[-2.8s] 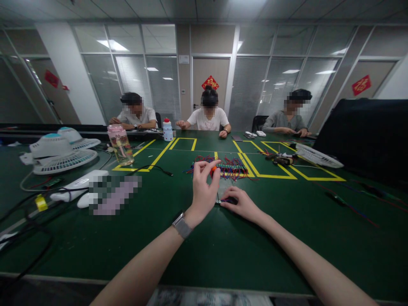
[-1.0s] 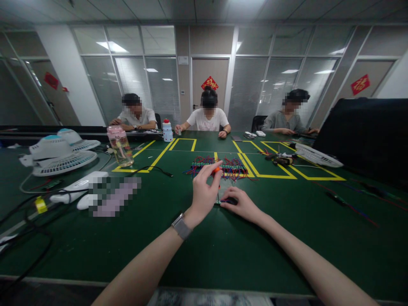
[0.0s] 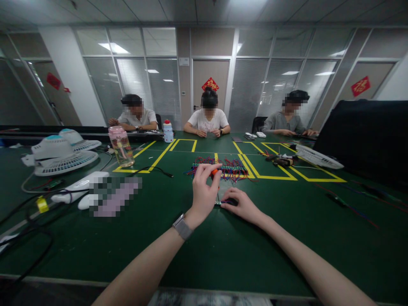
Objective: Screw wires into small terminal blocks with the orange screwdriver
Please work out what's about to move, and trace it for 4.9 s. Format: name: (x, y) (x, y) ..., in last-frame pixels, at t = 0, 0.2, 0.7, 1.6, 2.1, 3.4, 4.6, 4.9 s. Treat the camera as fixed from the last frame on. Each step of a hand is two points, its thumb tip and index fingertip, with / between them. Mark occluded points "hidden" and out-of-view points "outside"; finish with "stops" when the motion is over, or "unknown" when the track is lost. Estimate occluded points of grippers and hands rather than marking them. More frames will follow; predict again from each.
left hand: (219, 171)/(222, 166) (216, 171)/(222, 163) (216, 171)/(222, 164) (220, 172)/(224, 168) (218, 170)/(221, 166) (215, 169)/(218, 161) (222, 172)/(221, 162) (215, 169)/(217, 159)

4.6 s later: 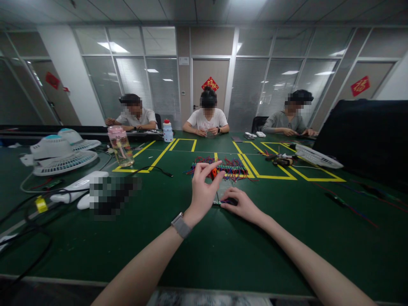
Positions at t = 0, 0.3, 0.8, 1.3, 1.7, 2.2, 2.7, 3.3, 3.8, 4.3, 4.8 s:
left hand: (222, 171)/(221, 161) (214, 169)/(216, 159) (214, 169)/(218, 161) (216, 170)/(220, 164) (211, 168)/(218, 160) (214, 169)/(221, 161) (212, 168)/(219, 160) (222, 172)/(223, 165) (219, 171)/(221, 163) (217, 170)/(219, 164) (215, 169)/(219, 164)

